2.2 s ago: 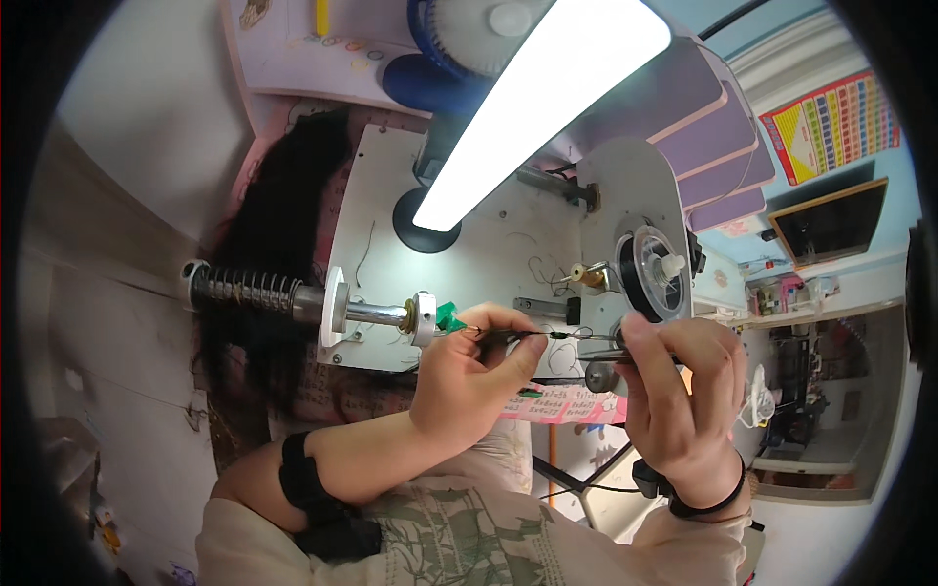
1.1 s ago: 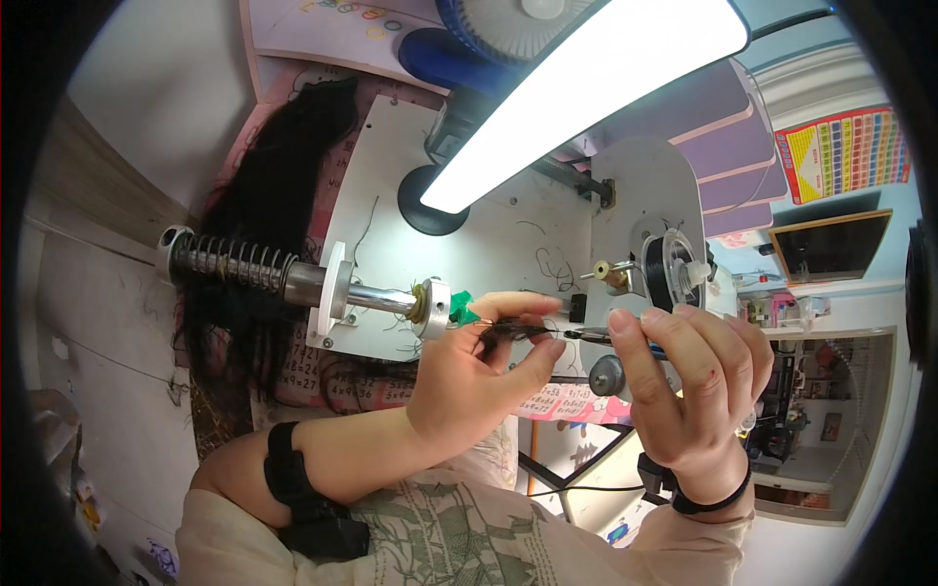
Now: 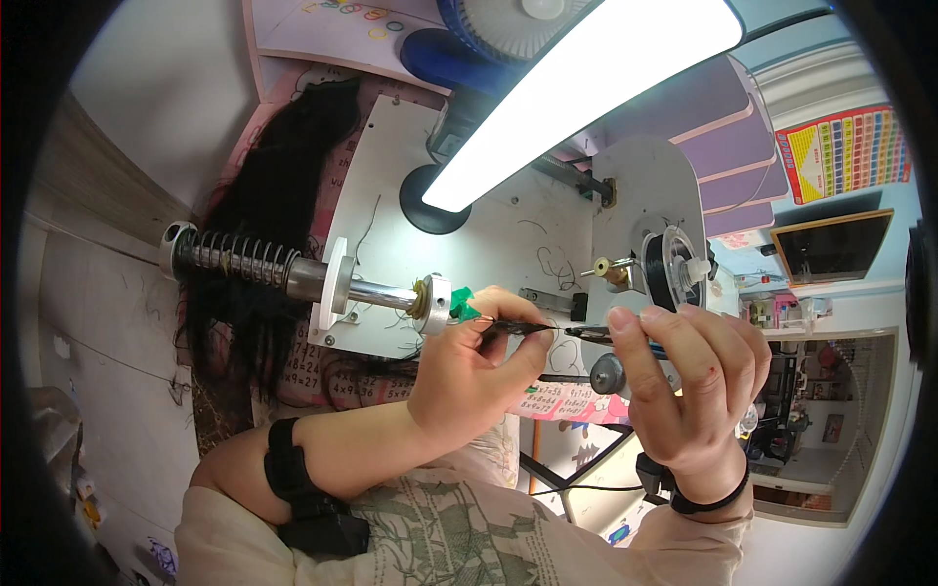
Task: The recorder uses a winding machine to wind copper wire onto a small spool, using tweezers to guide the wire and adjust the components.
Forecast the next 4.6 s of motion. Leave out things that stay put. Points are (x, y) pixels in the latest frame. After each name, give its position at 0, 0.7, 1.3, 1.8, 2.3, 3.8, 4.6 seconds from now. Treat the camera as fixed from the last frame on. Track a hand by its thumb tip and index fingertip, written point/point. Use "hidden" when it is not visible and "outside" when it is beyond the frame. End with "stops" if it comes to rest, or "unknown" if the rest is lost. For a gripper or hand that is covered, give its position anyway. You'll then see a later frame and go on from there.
black thread snips: (616, 337) (652, 394) (653, 416) (633, 384) (611, 353) (598, 354) (649, 350)
thin lock of black hair: (510, 328) (480, 338) (501, 323) (544, 326) hidden hidden (475, 327)
left hand: (546, 347)/(537, 332) (462, 416)/(435, 356) (513, 333)/(530, 317) (509, 331)/(533, 333) (516, 339)/(523, 328) (522, 348)/(510, 340) (481, 364)/(441, 274)
right hand: (639, 343)/(628, 316) (651, 383)/(656, 358) (634, 412)/(670, 379) (636, 396)/(652, 364) (617, 368)/(625, 351) (592, 369)/(585, 338) (654, 367)/(672, 322)

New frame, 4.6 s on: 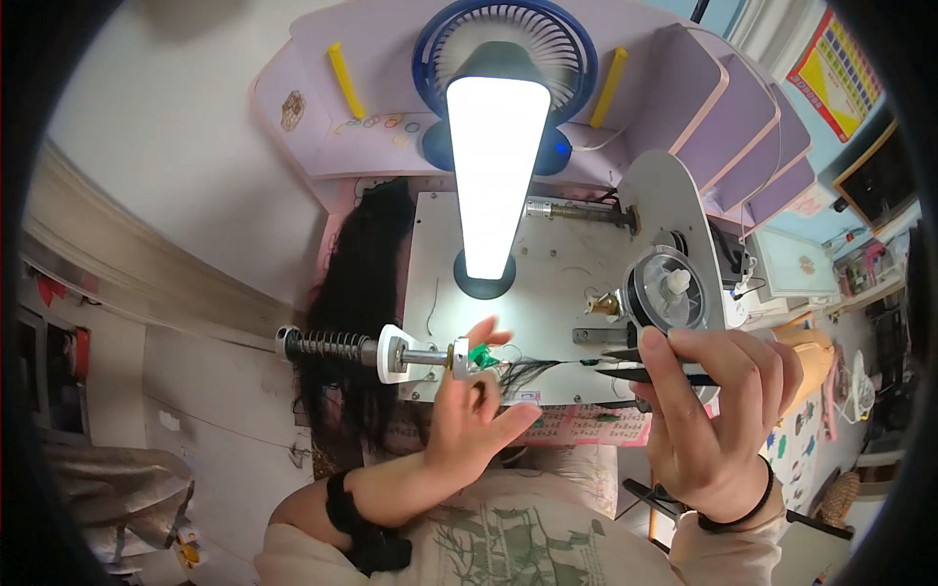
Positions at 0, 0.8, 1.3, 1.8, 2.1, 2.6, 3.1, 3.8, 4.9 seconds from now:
black thread snips: (652, 368) (596, 353) (588, 352) (585, 353) (583, 352) (591, 352) (686, 432) (611, 433) (808, 361)
thin lock of black hair: (523, 371) (532, 375) (532, 381) (529, 381) (529, 382) (534, 383) (558, 372) (528, 360) (529, 390)
left hand: (530, 401)/(491, 333) (558, 374)/(563, 355) (570, 380)/(569, 368) (570, 373)/(572, 364) (570, 372)/(571, 364) (572, 373)/(572, 369) (595, 368)/(598, 347) (567, 356)/(559, 355) (536, 408)/(514, 358)
right hand: (668, 382)/(662, 338) (618, 375)/(609, 332) (604, 369)/(588, 339) (600, 371)/(589, 341) (602, 371)/(583, 341) (597, 377)/(594, 340) (659, 434)/(690, 389) (607, 437)/(606, 411) (793, 358)/(794, 350)

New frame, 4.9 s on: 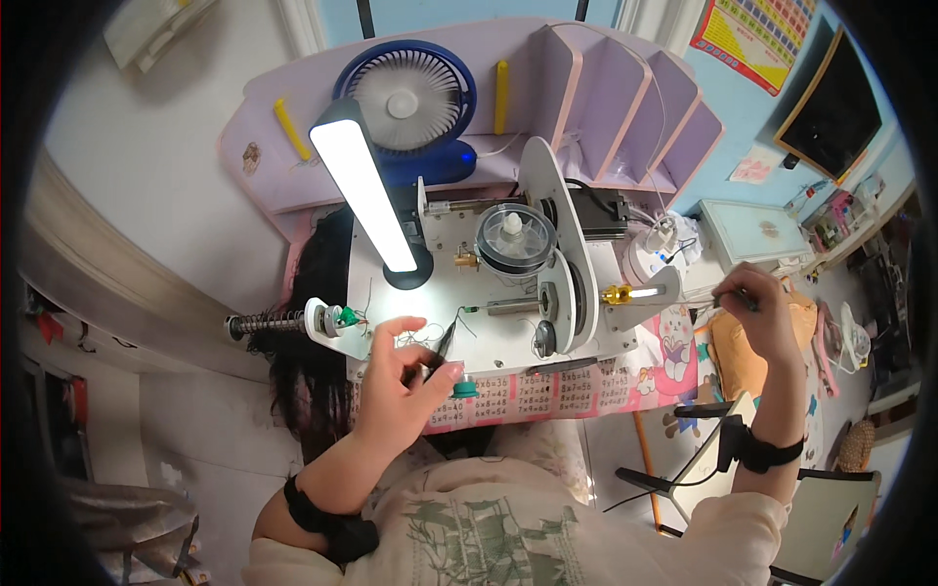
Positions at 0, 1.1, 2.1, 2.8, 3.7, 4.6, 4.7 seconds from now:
black thread snips: (746, 299) (754, 261) (584, 387) (588, 407) (500, 332) stops
thin lock of black hair: (440, 352) (437, 343) (431, 353) (439, 352) (451, 344) stops
left hand: (449, 368)/(425, 326) (465, 328)/(471, 317) (460, 333)/(466, 328) (469, 336)/(474, 323) (467, 343)/(476, 326) stops
right hand: (728, 300)/(726, 291) (740, 270)/(738, 265) (567, 389)/(581, 381) (567, 408)/(579, 381) (512, 348)/(504, 307) (524, 355)/(506, 305) (525, 354)/(505, 305)

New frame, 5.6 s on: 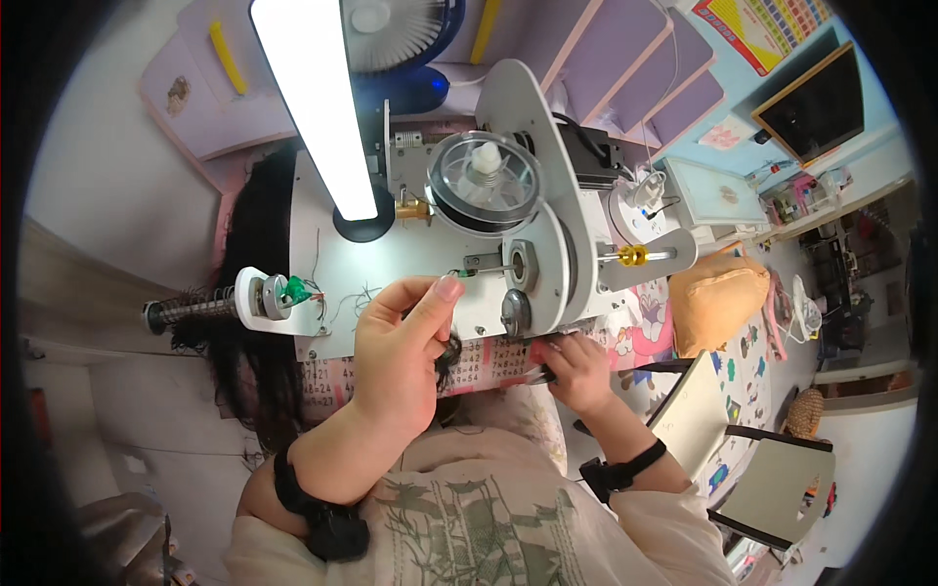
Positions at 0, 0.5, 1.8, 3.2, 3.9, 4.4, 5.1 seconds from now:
black thread snips: (545, 374) (555, 389) (681, 218) (483, 382) (483, 372) (476, 314) (442, 308)
thin lock of black hair: (447, 352) (459, 362) (493, 319) (591, 320) stops
spring-loaded metal rod with green tip: (227, 303) (227, 303) (227, 303) (227, 303) (227, 303) (227, 303) (271, 292)
left hand: (453, 283)/(457, 292) (446, 297)/(460, 291) (472, 340)/(471, 329) (248, 271)/(235, 292) (386, 460)/(385, 415) (254, 338)/(156, 319) (297, 313)/(194, 300)
right hand: (553, 367)/(540, 350) (557, 382)/(551, 376) (663, 240)/(664, 227) (474, 386)/(470, 377) (462, 364)/(475, 353) (428, 299)/(436, 294) (404, 292)/(399, 248)

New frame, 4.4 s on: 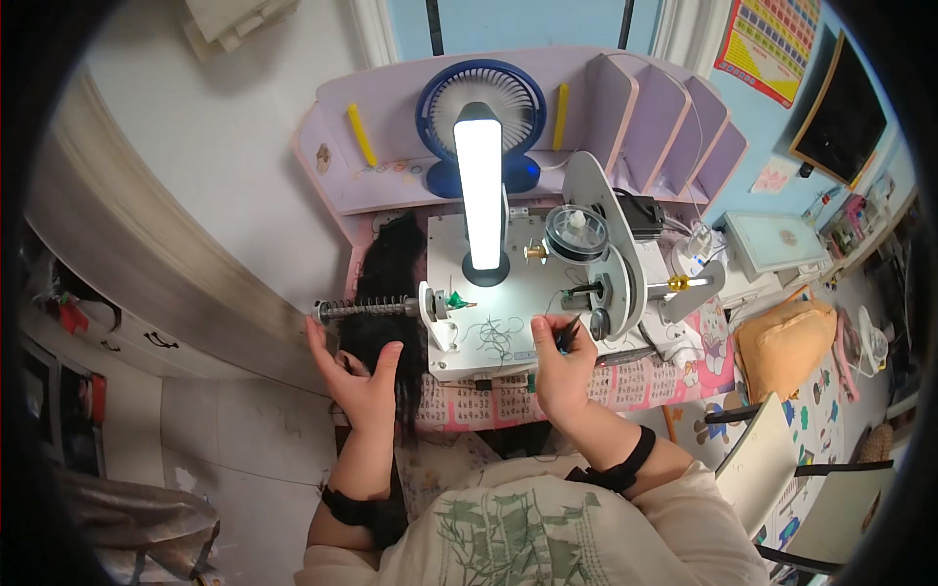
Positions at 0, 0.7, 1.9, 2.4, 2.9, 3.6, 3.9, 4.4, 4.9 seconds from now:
black thread snips: (566, 335) (542, 327) (554, 366) (560, 352) (534, 336) (545, 341) (515, 318) (520, 328) (559, 352)
spring-loaded metal rod with green tip: (391, 306) (426, 303) (416, 300) stops
left hand: (396, 344)/(306, 321) (433, 330)/(350, 309) (418, 331)/(358, 312) (526, 272)/(509, 275) (499, 341)/(493, 341) (523, 326)/(508, 326) (512, 298)/(503, 291) (505, 293)/(499, 285) (523, 328)/(524, 323)
right hand: (532, 324)/(537, 321) (515, 316)/(513, 285) (530, 353)/(534, 325) (536, 337)/(527, 327) (517, 312)/(513, 316) (525, 317)/(519, 327) (499, 298)/(499, 302) (505, 301)/(506, 306) (544, 325)/(538, 331)

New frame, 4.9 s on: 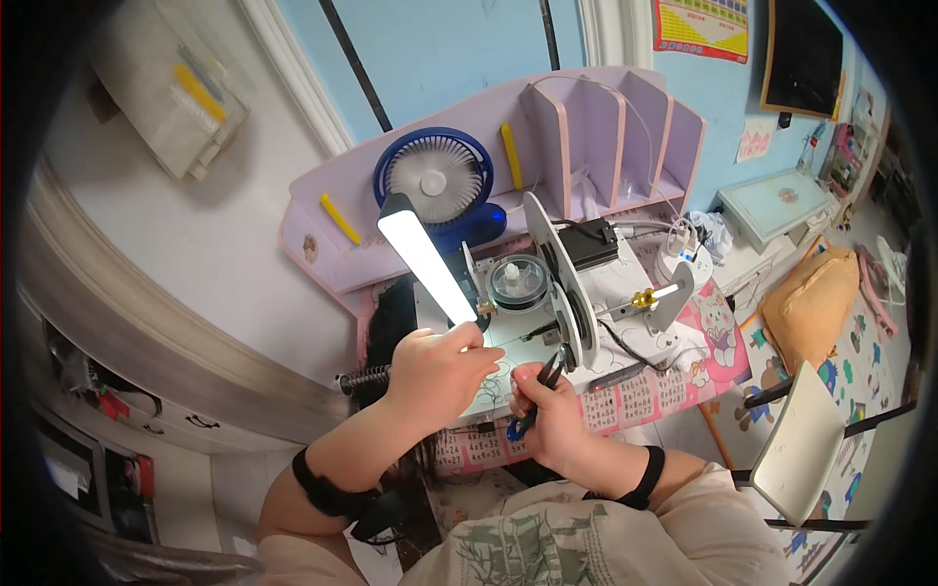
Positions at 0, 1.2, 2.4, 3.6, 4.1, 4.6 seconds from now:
black thread snips: (539, 388) (524, 373) (578, 506) (550, 409) (525, 376) (527, 379)
thin lock of black hair: hidden hidden (479, 512) (477, 431) (480, 355) (496, 352)
left hand: (494, 376)/(493, 371) (479, 394)/(483, 355) (491, 514)/(428, 422) (435, 425)/(436, 416) (468, 368)/(465, 342) (491, 356)/(490, 348)
right hand: (519, 367)/(516, 373) (513, 354)/(506, 357) (523, 506)/(521, 498) (511, 412)/(516, 410) (509, 345)/(507, 353) (516, 349)/(510, 354)

